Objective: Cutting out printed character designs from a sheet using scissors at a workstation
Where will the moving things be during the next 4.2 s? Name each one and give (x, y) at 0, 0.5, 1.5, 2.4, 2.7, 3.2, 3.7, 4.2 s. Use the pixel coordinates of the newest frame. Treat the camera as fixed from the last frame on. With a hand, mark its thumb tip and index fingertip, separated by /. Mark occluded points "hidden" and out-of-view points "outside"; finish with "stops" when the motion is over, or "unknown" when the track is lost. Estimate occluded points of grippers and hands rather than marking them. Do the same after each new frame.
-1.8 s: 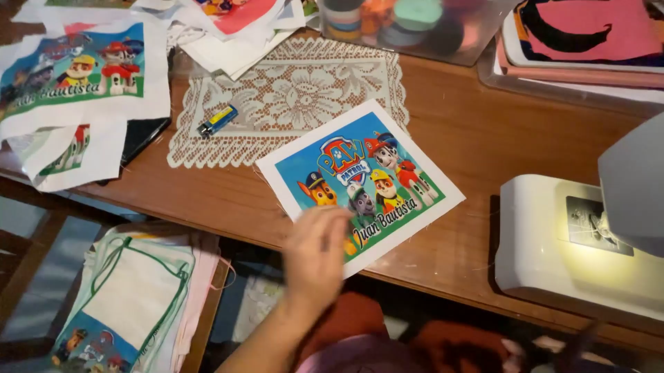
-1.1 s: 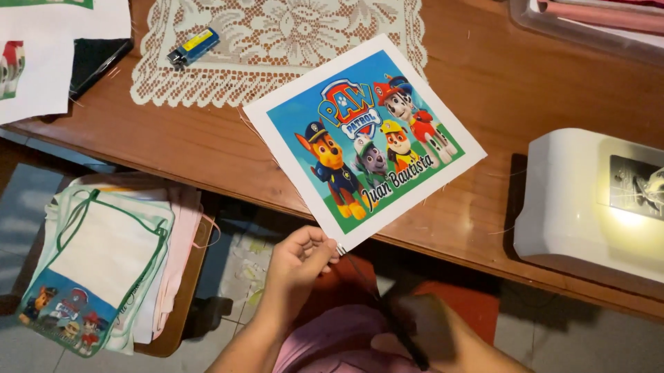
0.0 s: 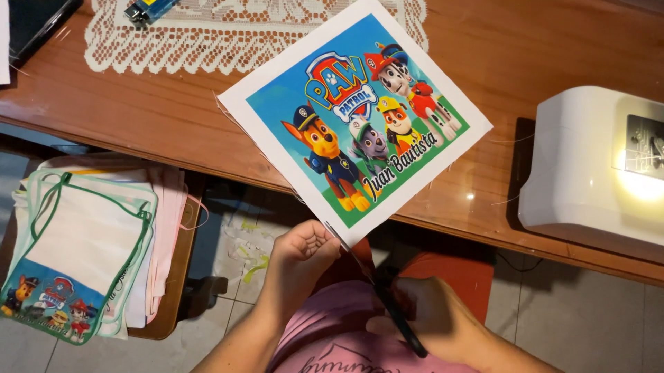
Paw Patrol printed fabric square: (355, 121) (354, 125) (356, 128) (359, 137) (362, 138) (361, 138) (364, 140) (365, 144)
black-handled scissors: (381, 289) (385, 296) (387, 294) (379, 285) (379, 278) (379, 274) (374, 273) (373, 269)
left hand: (339, 243)/(334, 252) (342, 247)/(337, 260) (346, 256)/(343, 267) (356, 261)/(349, 272) (357, 267)/(358, 270) (359, 270)/(363, 269) (366, 274)/(369, 265) (369, 277)/(376, 265)
right hand: (370, 326)/(395, 320) (377, 328)/(406, 329) (377, 329)/(421, 319) (373, 322)/(417, 312) (370, 320)/(416, 307) (366, 316)/(423, 301) (361, 311)/(416, 298) (364, 308)/(417, 296)

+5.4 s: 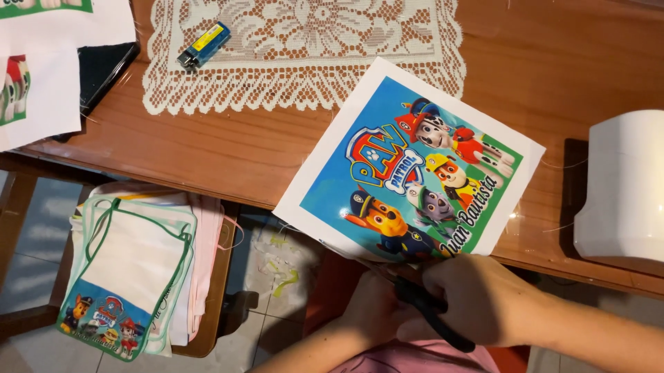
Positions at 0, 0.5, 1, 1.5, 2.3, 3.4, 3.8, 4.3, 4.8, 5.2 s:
Paw Patrol printed fabric square: (409, 176) (412, 178) (413, 180) (417, 181) (418, 184) (417, 190) (417, 184) (363, 148) (366, 132) (360, 143)
black-handled scissors: (402, 286) (396, 283) (389, 278) (381, 271) (371, 272) (352, 270) (338, 266) (361, 117) (353, 102) (331, 162)
left hand: (426, 303)/(429, 297) (434, 354)/(443, 350) outside (389, 313)/(397, 307) (441, 351)/(453, 334) (422, 278)/(409, 280) (384, 276)/(382, 271) (254, 243)/(251, 231) (394, 295)/(394, 263) (362, 277)/(356, 272)
right hand: (402, 337)/(453, 316) (393, 336)/(447, 314) (386, 327)/(439, 306) (381, 316)/(434, 299) (391, 295)/(417, 288) (344, 313)/(400, 283) (359, 298)/(386, 268) (388, 156)/(409, 111) (375, 143)/(394, 93) (384, 179)/(367, 135)

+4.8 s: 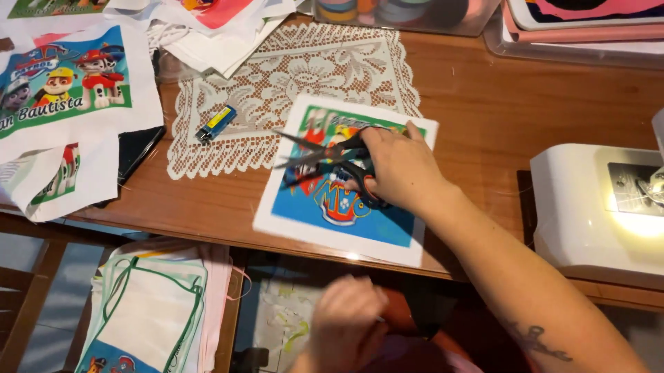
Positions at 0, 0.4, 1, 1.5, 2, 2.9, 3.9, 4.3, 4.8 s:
Paw Patrol printed fabric square: (348, 178) (343, 188) (349, 189) (361, 189) (366, 185) (364, 187) (366, 191) (367, 195) (368, 200)
black-handled scissors: (334, 155) (319, 205) (348, 285) (416, 245) (465, 347) (418, 334) stops
left hand: (382, 319)/(382, 291) (366, 316)/(360, 312) (280, 273)/(287, 273) (349, 281)/(356, 273) (358, 285)/(363, 287) (373, 299)/(372, 303) (383, 306)/(384, 317) (385, 311)/(387, 321) (388, 316)/(388, 319)
right hand: (357, 187)/(367, 145) (366, 217)/(347, 181) (404, 294)/(382, 249) (414, 273)/(436, 220) outside (413, 372)/(450, 363) outside/(459, 362) outside/(464, 359) (415, 372)/(463, 356)

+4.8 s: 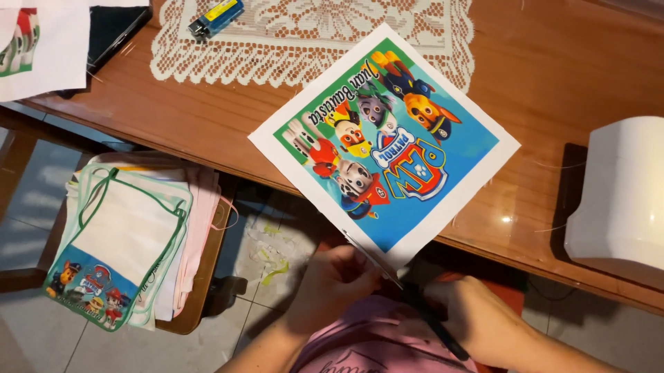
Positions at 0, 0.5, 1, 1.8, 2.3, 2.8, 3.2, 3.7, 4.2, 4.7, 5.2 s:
Paw Patrol printed fabric square: (385, 144) (384, 150) (386, 153) (388, 155) (389, 156) (389, 158) (390, 160) (393, 161) (394, 164) (395, 166) (399, 169)
black-handled scissors: (408, 294) (403, 291) (399, 285) (395, 276) (388, 268) (382, 261) (372, 257) (366, 251) (360, 248) (354, 248) (350, 248)
left hand: (381, 273)/(380, 276) (381, 284)/(387, 284) (384, 286)/(379, 287) (390, 285)/(382, 288) (401, 290)/(381, 288) (402, 287)/(394, 285) (405, 289)/(394, 290) (412, 289)/(404, 279) (416, 291)/(411, 270) (413, 295)/(410, 264) (413, 296)/(409, 273)
right hand: (396, 331)/(449, 324) (391, 328)/(441, 320) (390, 325)/(433, 317) (390, 313)/(428, 306) (375, 305)/(436, 297) (374, 302)/(430, 291) (365, 304)/(419, 290) (362, 299)/(412, 284) (355, 295)/(405, 279) (371, 275)/(401, 272) (361, 273)/(393, 268)

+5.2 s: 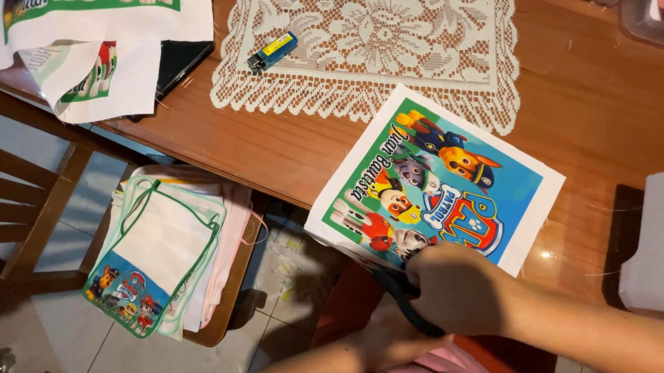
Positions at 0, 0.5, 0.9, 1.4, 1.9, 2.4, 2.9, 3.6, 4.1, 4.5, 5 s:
Paw Patrol printed fabric square: (435, 199) (432, 200) (432, 202) (428, 205) (426, 207) (426, 191) (417, 149) (423, 152) (424, 157) stops
black-handled scissors: (389, 279) (376, 275) (369, 270) (359, 269) (359, 267) (428, 168) (445, 129) (453, 332) (434, 328) (433, 327) (442, 331)
left hand: (446, 331)/(443, 306) (428, 296)/(428, 286) (450, 317)/(438, 324) (447, 320)/(441, 321) (441, 319)/(433, 318) (298, 246)/(301, 233) (345, 233)/(365, 237) (386, 263)/(387, 271) (397, 271)/(395, 282) (397, 273)/(391, 286) (396, 277)/(394, 292)
right hand: (400, 305)/(432, 304) (366, 315)/(425, 300) (357, 311)/(420, 296) (350, 308)/(412, 289) (353, 310)/(400, 287) (448, 201)/(479, 177) (464, 173)/(481, 132) (443, 372)/(451, 357) (412, 361)/(451, 360) (413, 361)/(462, 367) (424, 364)/(477, 367)

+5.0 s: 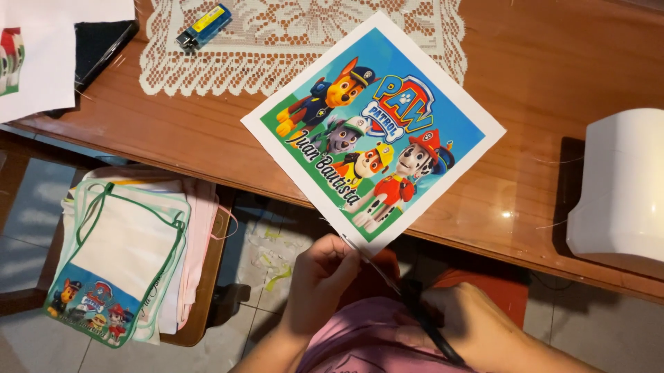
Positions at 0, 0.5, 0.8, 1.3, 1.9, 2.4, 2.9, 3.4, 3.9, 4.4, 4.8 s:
Paw Patrol printed fabric square: (373, 131) (375, 139) (376, 142) (377, 148) (377, 153) (378, 158) (378, 161) (378, 164) (379, 166) (381, 166) (385, 166)
black-handled scissors: (409, 300) (402, 295) (400, 293) (400, 294) (399, 291) (397, 289) (394, 288) (389, 284) (384, 280) (380, 276) (372, 271)
left hand: (357, 254)/(356, 268) (367, 255)/(385, 270) (367, 264)/(376, 274) (374, 275)/(371, 280) (374, 282)/(374, 286) (380, 286)/(386, 280) (387, 288)/(387, 285) (396, 292)/(390, 292) (398, 293)/(382, 302) (402, 300)/(409, 286) (400, 288)/(404, 280)
right hand: (393, 335)/(444, 331) (382, 333)/(441, 329) (382, 335)/(433, 323) (383, 335)/(436, 326) (385, 335)/(436, 324) (382, 334)/(441, 317) (382, 330)/(429, 315) (376, 327)/(412, 314) (377, 322)/(400, 313) (372, 317)/(422, 298) (365, 308)/(409, 293)

